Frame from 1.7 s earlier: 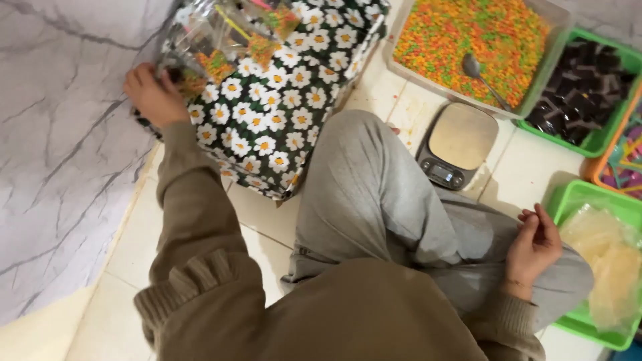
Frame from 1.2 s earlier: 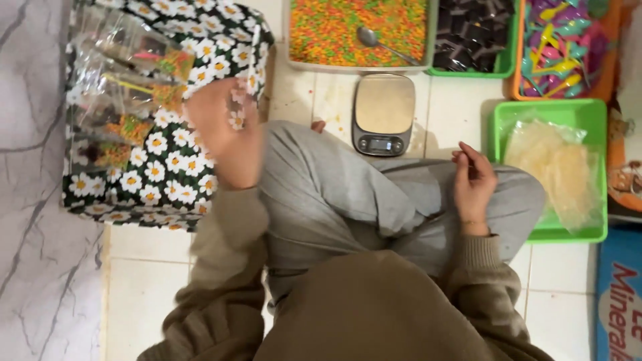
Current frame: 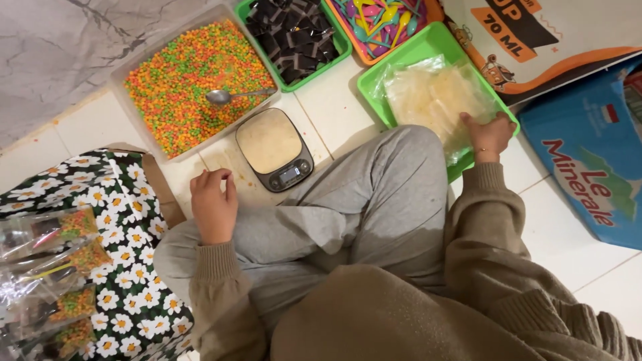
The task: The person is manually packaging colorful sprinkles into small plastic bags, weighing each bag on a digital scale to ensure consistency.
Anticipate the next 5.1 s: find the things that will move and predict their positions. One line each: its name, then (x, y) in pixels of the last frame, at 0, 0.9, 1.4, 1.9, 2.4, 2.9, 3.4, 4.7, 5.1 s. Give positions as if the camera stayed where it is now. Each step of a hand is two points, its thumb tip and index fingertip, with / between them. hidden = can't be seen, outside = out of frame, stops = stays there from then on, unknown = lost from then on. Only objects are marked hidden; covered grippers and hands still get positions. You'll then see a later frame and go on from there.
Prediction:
clear zip bag: hidden (383, 77) (329, 90) (329, 83) (323, 92) (325, 98) (327, 102) (335, 104) (338, 99)
left hand: (231, 177)/(230, 176) (317, 130)/(315, 116) (322, 92)/(321, 91) (318, 94)/(315, 93) (326, 98)/(322, 100) (329, 101)/(326, 105) (326, 116)/(320, 121) (343, 117)/(328, 92) (354, 113)/(334, 75)
right hand: (462, 115)/(498, 113) (384, 81)/(386, 82) (338, 100)/(341, 102) (325, 106)/(330, 90) (328, 113)/(329, 95) (333, 112)/(334, 102) (339, 107)/(337, 101) (368, 89)/(365, 81) (359, 38)/(356, 26)

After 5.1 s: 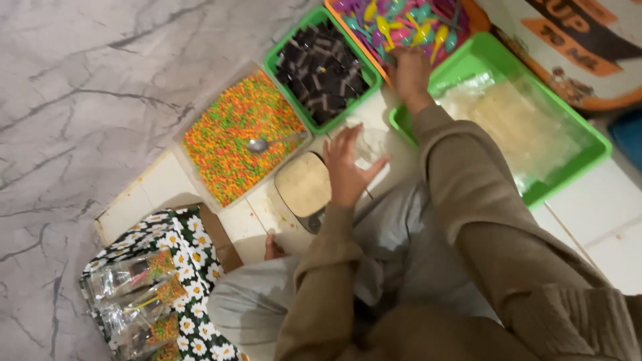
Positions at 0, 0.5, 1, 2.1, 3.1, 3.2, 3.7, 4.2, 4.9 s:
clear zip bag: (369, 147) (371, 140) (364, 135) (358, 137) (360, 137) (359, 138) (358, 141) (242, 187) (182, 191)
teal plastic spoon: hidden hidden (372, 119) (364, 137) (362, 135) (359, 137) (359, 144) (242, 187) (184, 194)
metal spoon: (271, 142) (271, 142) (271, 142) (271, 142) (271, 142) (271, 142) (271, 142) (271, 142) (275, 160)
left hand: (389, 158)/(361, 126) (392, 152)/(360, 120) (385, 145)/(345, 117) (380, 146)/(340, 121) (374, 145)/(344, 120) (374, 144)/(343, 120) (375, 150)/(344, 124) (276, 182)/(230, 172) (197, 185)/(166, 187)
right hand: (393, 64)/(388, 53) (398, 55)/(394, 49) (370, 118)/(374, 116) (366, 141)/(370, 142) (362, 140)/(361, 131) (362, 135)/(359, 134) (363, 142)/(366, 149) (381, 105)/(374, 106) (310, 146)/(315, 136)

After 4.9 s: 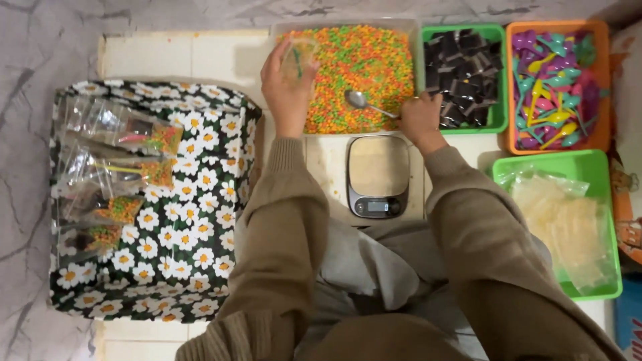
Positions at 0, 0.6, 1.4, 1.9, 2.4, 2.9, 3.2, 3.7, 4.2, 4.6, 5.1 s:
clear zip bag: (298, 60) (300, 50) (306, 61) (317, 66) (316, 63) (311, 58) (312, 60) (320, 64) (321, 60) (312, 62) (314, 61)
teal plastic spoon: (298, 64) (299, 56) (305, 62) (315, 68) (315, 65) (312, 63) (312, 65) (318, 68) (320, 66) (317, 66) (314, 66)
metal spoon: (369, 105) (366, 93) (357, 86) (352, 41) (357, 52) (359, 105) (362, 97) (362, 39) (336, 42) (374, 86) (364, 101)
left hand: (318, 68)/(289, 40) (320, 62)/(291, 31) (322, 71)/(300, 40) (336, 82)/(311, 46) (338, 74)/(311, 41) (334, 68)/(300, 39) (335, 69)/(300, 39) (342, 77)/(308, 39) (345, 71)/(311, 36) (329, 58)/(313, 46) (335, 65)/(305, 41)
right hand: (398, 119)/(409, 115) (401, 78)/(401, 86) (411, 76)/(403, 78) (426, 10)/(416, 21) (414, 38)/(405, 45) (388, 95)/(381, 104) (408, 87)/(401, 88) (442, 18)/(433, 32) (395, 33)/(388, 35) (420, 77)/(412, 81) (405, 97)/(397, 96)

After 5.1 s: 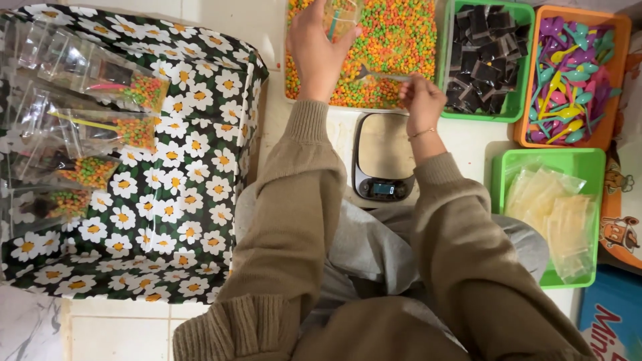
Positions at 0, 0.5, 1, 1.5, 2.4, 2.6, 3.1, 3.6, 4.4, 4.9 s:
clear zip bag: (342, 20) (346, 23) (350, 24) (359, 23) (430, 166) (416, 173) (398, 172) (407, 178) (407, 178) (398, 174)
teal plastic spoon: (332, 26) (334, 31) (339, 30) (349, 32) (432, 158) (419, 164) (398, 164) (403, 170) (403, 170) (396, 166)
metal spoon: (378, 75) (416, 11) (410, 7) (386, 84) (389, 96) stops
left hand: (356, 28)/outside (355, 42)/outside (362, 41)/outside (372, 42)/outside (377, 154)/(375, 144) (370, 162)/(367, 153) (361, 170)/(356, 160) (341, 155)/(343, 139) (312, 185)/(316, 172) (314, 183)/(321, 170)
right hand: (418, 76)/(410, 74) (491, 12)/(472, 15) (466, 16)/(456, 10) (424, 98)/(442, 78) (449, 170)/(450, 163) (436, 176)/(447, 164) (406, 169)/(408, 167) (442, 165)/(444, 163) (500, 187)/(502, 178) (406, 163)/(412, 160)

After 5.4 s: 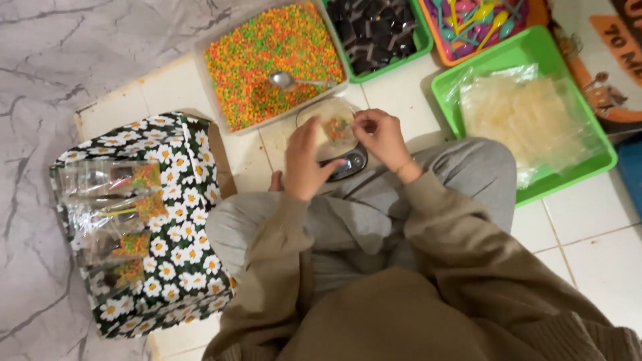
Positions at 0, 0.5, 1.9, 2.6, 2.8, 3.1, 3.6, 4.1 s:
clear zip bag: (338, 127) (333, 82) (301, 89) (304, 90) (298, 89) (282, 100) (283, 105) (286, 104)
teal plastic spoon: (343, 125) hidden hidden hidden hidden (314, 103) (318, 101) (322, 99)
dark chocolate sachet: hidden hidden (334, 75) (350, 82) (337, 88) (333, 95) (339, 102) (341, 96)
left hand: (345, 162)/(320, 118) (361, 104)/(334, 66) (352, 91)/(323, 55) (363, 98)/(332, 53) (351, 92)/(348, 76) (337, 76)/(337, 76) (345, 83)/(341, 69) (345, 81)/(344, 75)
right hand: (354, 128)/(355, 123) (394, 38)/(391, 34) (346, 76)/(345, 72) (356, 86)/(354, 85) (360, 92)/(354, 91) (357, 72)/(347, 80) (351, 93)/(350, 86) (360, 81)/(370, 63)

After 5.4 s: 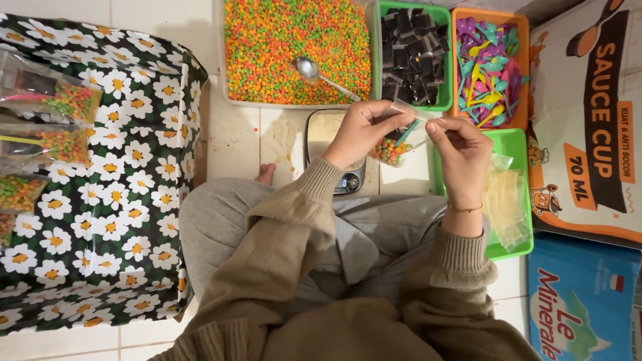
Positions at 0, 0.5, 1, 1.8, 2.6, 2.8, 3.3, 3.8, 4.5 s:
clear zip bag: (401, 134) (400, 138) (390, 149) outside outside outside outside (37, 245) hidden
teal plastic spoon: (404, 134) (402, 135) hidden hidden outside outside outside hidden hidden
dark chocolate sachet: (395, 132) (395, 132) hidden hidden outside outside outside hidden hidden
left hand: (409, 118)/(413, 115) (410, 120)/(413, 113) (405, 132)/(407, 122) outside outside outside outside (202, 141)/(187, 125) (312, 130)/(316, 126)
right hand: (428, 125)/(434, 122) (416, 124)/(423, 123) (405, 130)/(412, 129) (439, 172)/(444, 158) (433, 180)/(431, 169) (431, 180)/(428, 169) (428, 184)/(427, 173) (450, 181)/(451, 173) (460, 201)/(473, 220)

